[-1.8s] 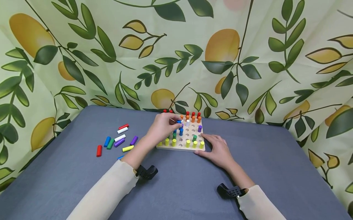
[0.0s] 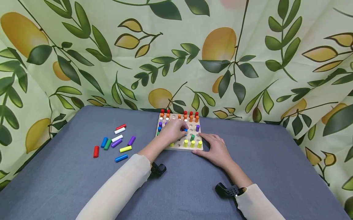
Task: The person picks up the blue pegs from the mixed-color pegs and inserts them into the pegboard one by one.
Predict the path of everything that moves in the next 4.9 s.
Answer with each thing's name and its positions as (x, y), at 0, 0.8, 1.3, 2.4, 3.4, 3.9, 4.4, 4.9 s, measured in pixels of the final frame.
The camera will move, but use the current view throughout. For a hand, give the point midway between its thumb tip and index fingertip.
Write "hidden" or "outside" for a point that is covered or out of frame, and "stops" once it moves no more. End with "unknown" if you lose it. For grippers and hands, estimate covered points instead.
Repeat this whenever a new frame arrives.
blue peg: (121, 158) hidden hidden (126, 153) (155, 134) (175, 125) (186, 123) (193, 125)
left hand: (190, 132) (172, 129) (140, 142) (129, 155) (158, 135) (179, 125) (190, 126) (197, 128)

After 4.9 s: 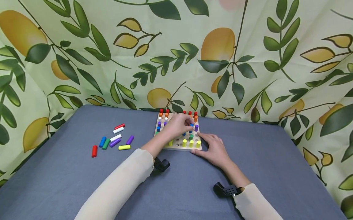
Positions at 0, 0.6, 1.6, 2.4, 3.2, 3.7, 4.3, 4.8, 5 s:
blue peg: (103, 142) (103, 142) (103, 142) (103, 142) (102, 139) (102, 138) (104, 134) (135, 123) (150, 122)
left hand: (196, 128) (196, 131) (194, 132) (150, 131) (112, 133) (105, 138) (108, 135) (136, 125) (154, 123)

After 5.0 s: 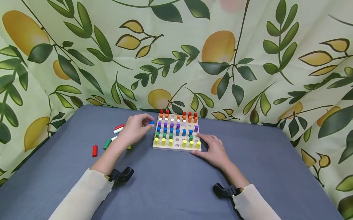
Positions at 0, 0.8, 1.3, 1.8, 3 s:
blue peg: (152, 122) (186, 121) (197, 125) (199, 128) (198, 131)
left hand: (155, 124) (190, 122) (202, 127) (203, 128) (202, 134)

